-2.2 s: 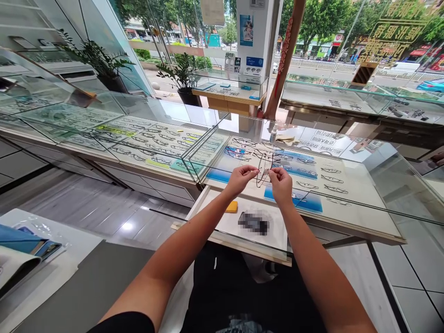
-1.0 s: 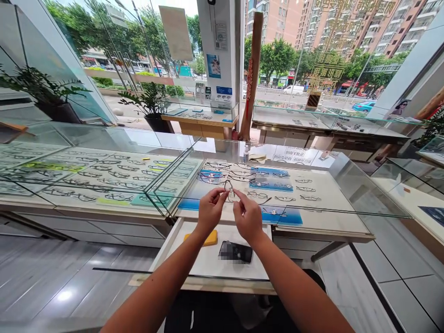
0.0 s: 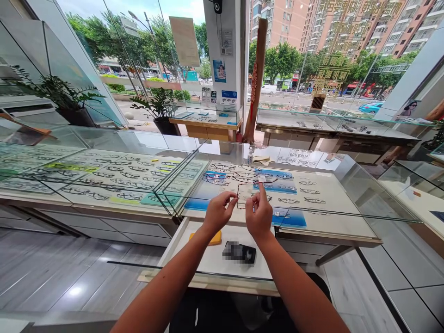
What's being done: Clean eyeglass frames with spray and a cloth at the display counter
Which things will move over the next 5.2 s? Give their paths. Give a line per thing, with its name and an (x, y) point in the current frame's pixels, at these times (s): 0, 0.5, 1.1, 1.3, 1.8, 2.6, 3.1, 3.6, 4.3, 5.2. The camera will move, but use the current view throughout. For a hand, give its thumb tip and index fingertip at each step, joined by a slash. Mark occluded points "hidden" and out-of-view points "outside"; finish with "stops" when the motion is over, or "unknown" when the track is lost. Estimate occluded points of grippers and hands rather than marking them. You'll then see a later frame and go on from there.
thin-framed eyeglasses: (243, 194) (246, 191) (301, 191) (338, 189) (390, 220) (381, 224) (379, 233) (366, 224) (367, 217) (252, 182)
beige cleaning cloth: (262, 159) (262, 159) (262, 159) (265, 158) (275, 154) (309, 188) (282, 185) (274, 197) stops
small spray bottle: (251, 154) (251, 154) (251, 154) (251, 154) (251, 154) (251, 154) (251, 154) (251, 154) (252, 145) (218, 186)
left hand: (237, 199)/(237, 200) (240, 199)/(238, 200) (287, 190)/(286, 195) (280, 163)/(280, 165) (281, 154)/(277, 151) (305, 140)/(294, 146) (270, 164)/(272, 163) (267, 170)/(263, 168) (257, 154)/(257, 150) (218, 171)/(224, 183)
right hand: (251, 199)/(258, 182) (239, 199)/(237, 192) (291, 197)/(288, 191) (322, 197)/(319, 193) (374, 227)/(369, 222) (360, 237)/(348, 226) (355, 251)/(343, 236) (349, 238)/(339, 227) (351, 227)/(341, 220) (241, 187)/(241, 184)

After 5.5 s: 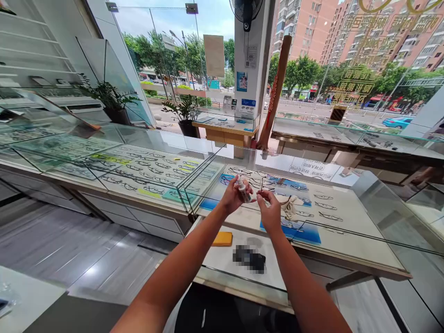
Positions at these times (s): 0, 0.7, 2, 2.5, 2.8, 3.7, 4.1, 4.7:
thin-framed eyeglasses: (268, 190) (262, 191) (271, 192) (279, 190) (326, 204) (312, 220) (291, 215) (274, 208)
beige cleaning cloth: (289, 212) (289, 212) (289, 212) (289, 212) (289, 212) (271, 203) (251, 203) (260, 216)
small spray bottle: (243, 190) (244, 190) (232, 179) (205, 175) stops
left hand: (239, 173)/(244, 189) (245, 181)/(245, 195) (239, 179)/(235, 182) (212, 178)/(204, 173) (242, 182)/(237, 171) (271, 176)/(268, 178) (246, 170)/(242, 173) (263, 187)/(256, 189)
right hand: (259, 195)/(258, 193) (255, 196)/(253, 196) (269, 189)/(266, 188) (278, 191)/(275, 190) (325, 203)/(322, 201) (313, 219)/(307, 214) (289, 215)/(286, 211) (272, 214)/(268, 213)

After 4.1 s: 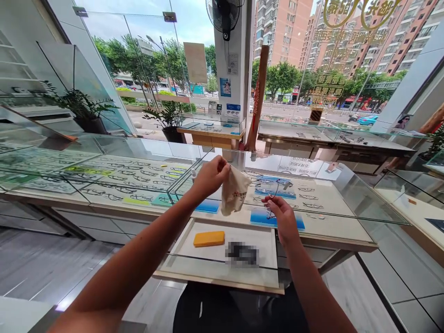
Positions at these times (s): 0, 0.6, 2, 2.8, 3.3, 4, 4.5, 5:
thin-framed eyeglasses: (271, 201) (257, 197) (252, 197) (250, 198) (247, 186) (245, 180) (243, 181) (269, 184)
beige cleaning cloth: (234, 191) (242, 200) (254, 203) (243, 206) (244, 192) (246, 183) (246, 180) (251, 186)
left hand: (230, 167)/(228, 170) (246, 180)/(241, 183) (253, 193)/(252, 199) (250, 193)/(251, 200) (248, 186)/(248, 186) (243, 176)/(247, 182) (241, 172)/(245, 180) (244, 174)/(251, 179)
right hand: (269, 200)/(267, 199) (254, 200)/(252, 201) (249, 204)/(245, 202) (255, 201)/(247, 205) (247, 190)/(245, 193) (248, 185)/(245, 188) (241, 188)/(240, 190) (270, 186)/(266, 189)

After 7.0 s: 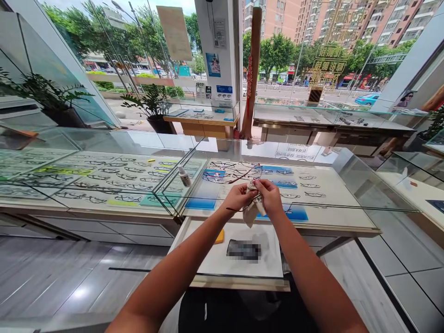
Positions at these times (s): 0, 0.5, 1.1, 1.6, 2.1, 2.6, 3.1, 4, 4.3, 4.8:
thin-framed eyeglasses: (248, 190) (252, 194) (250, 184) (246, 187) (245, 191) (244, 191) (254, 188) (249, 199) (251, 190) (257, 189)
beige cleaning cloth: (253, 206) (256, 206) (248, 193) (246, 195) (240, 203) (242, 202) (243, 201) (242, 228) (244, 212) (245, 210)
left hand: (260, 195)/(258, 191) (259, 195)/(260, 192) (245, 178)/(247, 182) (248, 187)/(250, 189) (250, 184)/(248, 188) (250, 189)/(246, 189) (242, 184)/(244, 191) (248, 208)/(251, 218) (249, 201)/(255, 199) (257, 188)/(260, 199)
right hand: (256, 181)/(254, 183) (259, 181)/(257, 182) (259, 181)/(257, 183) (247, 193)/(248, 195) (247, 194)/(247, 196) (248, 193)/(249, 198) (261, 188)/(263, 192) (258, 201)/(262, 207) (256, 185)/(258, 189) (259, 186)/(257, 189)

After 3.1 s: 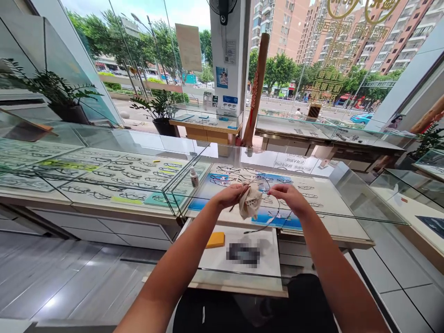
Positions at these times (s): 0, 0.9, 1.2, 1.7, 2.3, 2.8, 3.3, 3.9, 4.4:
thin-framed eyeglasses: (261, 191) (257, 200) (259, 191) (263, 192) (265, 195) (264, 196) (263, 197) (275, 188) (277, 189)
beige cleaning cloth: (250, 202) (239, 235) (243, 218) (259, 203) (270, 206) (269, 205) (270, 208) (259, 200) (225, 198)
left hand: (250, 187)/(250, 193) (257, 207)/(258, 218) (258, 201)/(262, 200) (264, 190)/(265, 201) (267, 194)/(267, 204) (267, 197)/(264, 204) (267, 197)/(264, 205) (249, 178)/(246, 185) (231, 176)/(238, 175)
right hand: (269, 190)/(268, 195) (265, 202)/(268, 208) (264, 187)/(265, 191) (266, 188)/(263, 191) (267, 190)/(265, 193) (267, 191)/(264, 193) (266, 191)/(264, 193) (279, 187)/(275, 188) (276, 188)/(273, 191)

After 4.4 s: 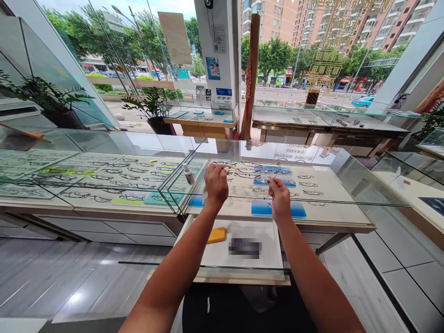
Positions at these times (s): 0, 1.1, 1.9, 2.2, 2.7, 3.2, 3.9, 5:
thin-framed eyeglasses: (271, 180) (264, 177) (244, 136) (236, 113) (252, 122) (249, 125) (254, 126) (246, 126)
beige cleaning cloth: (207, 194) (224, 182) stops
left hand: (224, 171)/(232, 170) (250, 184)/(245, 167) (246, 148)/(234, 121) (225, 128)/(202, 98) (237, 135)/(219, 108) (235, 132)/(217, 118) (237, 132)/(224, 123) (235, 132)/(215, 117)
right hand: (270, 179)/(268, 183) (275, 180)/(275, 187) (263, 127)/(260, 135) (294, 125)/(309, 84) (267, 137)/(282, 112) (263, 136)/(271, 121) (266, 134)/(280, 118) (262, 136)/(270, 119)

